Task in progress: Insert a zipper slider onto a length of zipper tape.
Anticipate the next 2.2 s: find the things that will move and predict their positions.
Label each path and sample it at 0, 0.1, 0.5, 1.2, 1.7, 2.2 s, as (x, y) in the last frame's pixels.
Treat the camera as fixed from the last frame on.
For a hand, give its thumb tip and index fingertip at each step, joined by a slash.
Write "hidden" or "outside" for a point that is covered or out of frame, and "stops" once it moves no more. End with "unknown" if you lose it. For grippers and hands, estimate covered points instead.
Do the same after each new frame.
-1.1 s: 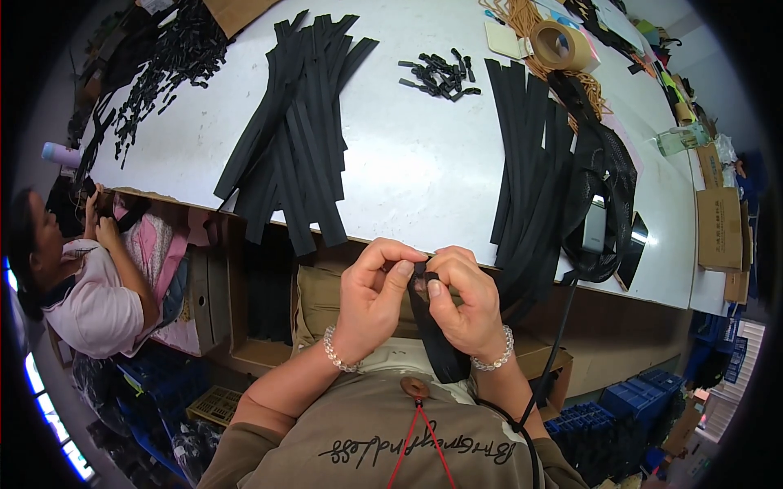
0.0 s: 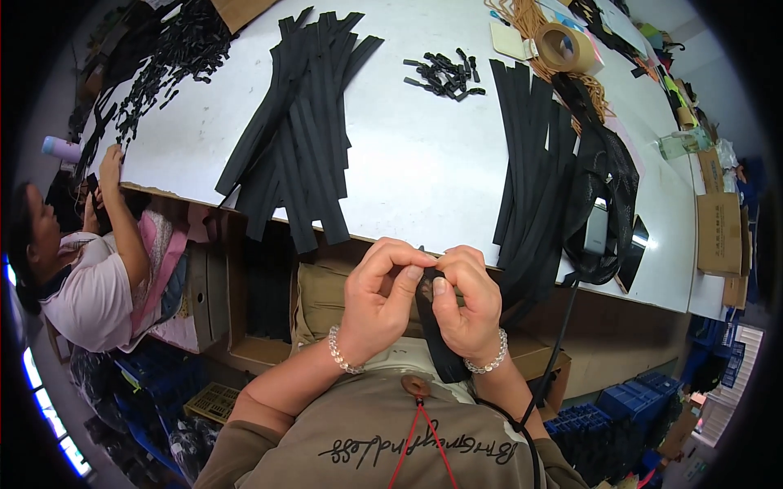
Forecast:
black zipper tape: (436, 336) (435, 335) (433, 325) (455, 305) (461, 315) (412, 319)
black zipper slider with pull tab: (428, 264) (430, 265) (437, 256) (457, 253) (484, 257) (427, 280)
left hand: (420, 268)/(428, 265) (421, 269)/(429, 264) (426, 267)/(436, 254) outside outside (419, 294)/(422, 282)
right hand: (439, 283)/(445, 288) (440, 281)/(445, 286) (452, 268)/(446, 275) (488, 272)/(473, 282) (503, 274)/(488, 289) (435, 303)/(434, 306)

